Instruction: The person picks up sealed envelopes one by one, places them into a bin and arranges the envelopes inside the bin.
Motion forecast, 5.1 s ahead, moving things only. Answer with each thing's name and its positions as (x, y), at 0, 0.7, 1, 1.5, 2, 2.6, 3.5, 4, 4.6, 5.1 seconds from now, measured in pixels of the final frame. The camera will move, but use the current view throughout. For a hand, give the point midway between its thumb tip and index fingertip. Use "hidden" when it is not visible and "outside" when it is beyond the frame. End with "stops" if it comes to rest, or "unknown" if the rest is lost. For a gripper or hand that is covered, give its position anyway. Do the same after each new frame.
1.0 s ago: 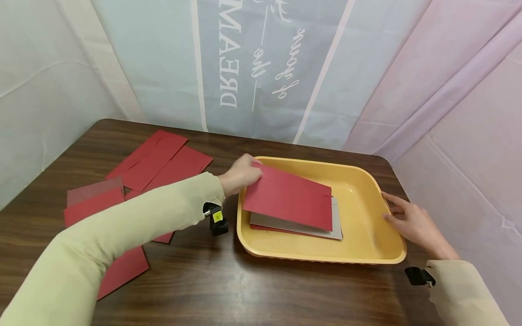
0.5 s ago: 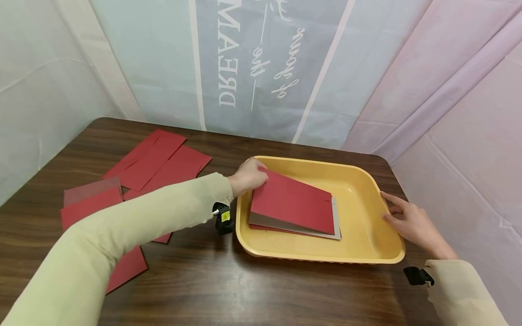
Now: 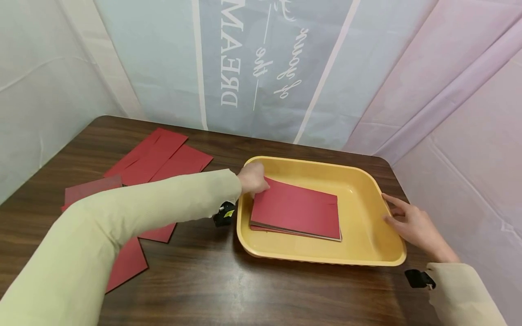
red envelope: (162, 232) (162, 232) (162, 232) (162, 232) (162, 232) (162, 232) (162, 232) (165, 202) (164, 203) (174, 206)
left hand: (269, 189) (267, 192) (268, 192) (268, 193) (266, 194) (261, 167) (223, 184) (182, 196) (166, 207) (177, 216)

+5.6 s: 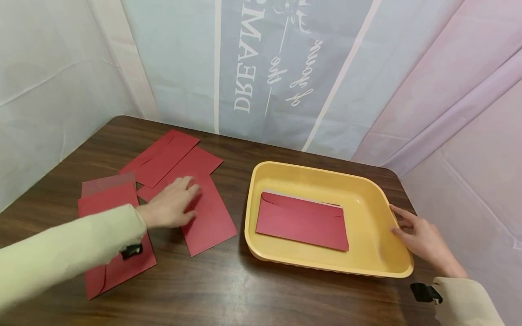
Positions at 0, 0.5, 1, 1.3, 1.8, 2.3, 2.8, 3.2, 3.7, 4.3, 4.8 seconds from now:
red envelope: (201, 213) (205, 214) (204, 209) (202, 209) (201, 209) (200, 210) (202, 209) (202, 208) (200, 200) (194, 189) (195, 173)
left hand: (200, 205) (193, 199) (188, 207) (189, 213) (174, 196) (176, 198) (173, 190) (175, 187) (168, 177) (157, 164) (152, 155)

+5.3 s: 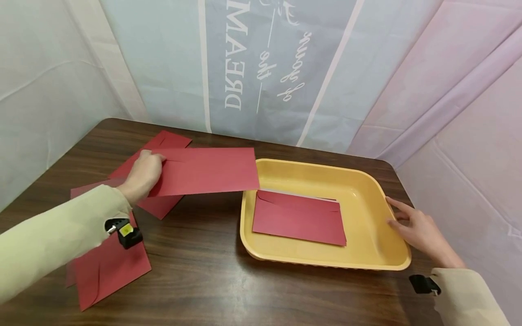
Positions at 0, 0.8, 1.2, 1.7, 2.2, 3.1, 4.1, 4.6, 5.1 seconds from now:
red envelope: (207, 179) (244, 185) (268, 195) (291, 202) (299, 209) (300, 215) (300, 217) stops

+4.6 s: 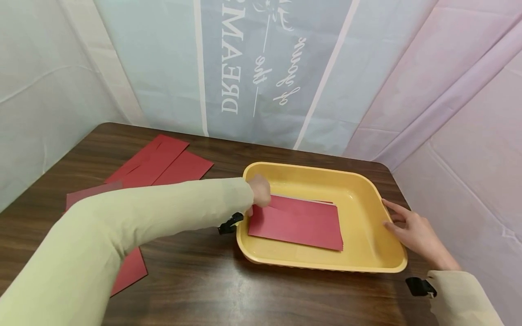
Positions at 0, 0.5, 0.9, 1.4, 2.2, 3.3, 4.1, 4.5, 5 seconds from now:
red envelope: (183, 170) (183, 170) (183, 170) (183, 170) (159, 186) (164, 187) (161, 199) (164, 207) (166, 209)
left hand: (268, 203) (271, 192) (258, 184) (217, 197) (185, 194) (180, 205) (198, 213) (206, 213) (199, 192)

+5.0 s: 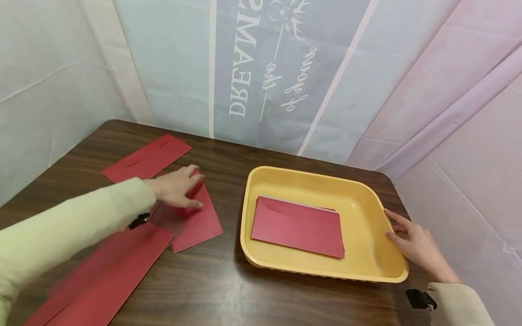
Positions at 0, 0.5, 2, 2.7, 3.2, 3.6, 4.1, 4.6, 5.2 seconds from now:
red envelope: (189, 207) (191, 208) (199, 198) (199, 199) (198, 197) (201, 193) (202, 186) (202, 184) (198, 179)
left hand: (205, 192) (196, 192) (181, 192) (184, 196) (179, 185) (175, 175) (176, 169) (169, 158) (162, 148)

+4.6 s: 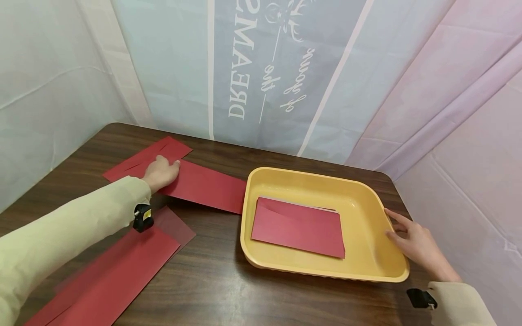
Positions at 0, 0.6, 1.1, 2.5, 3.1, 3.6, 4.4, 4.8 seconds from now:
red envelope: (203, 187) (199, 181) (197, 167) (231, 182) (257, 194) (280, 204) (299, 218) (303, 221)
left hand: (170, 161) (162, 151) (154, 148) (189, 152) (224, 163) (251, 179) (272, 192) (271, 201)

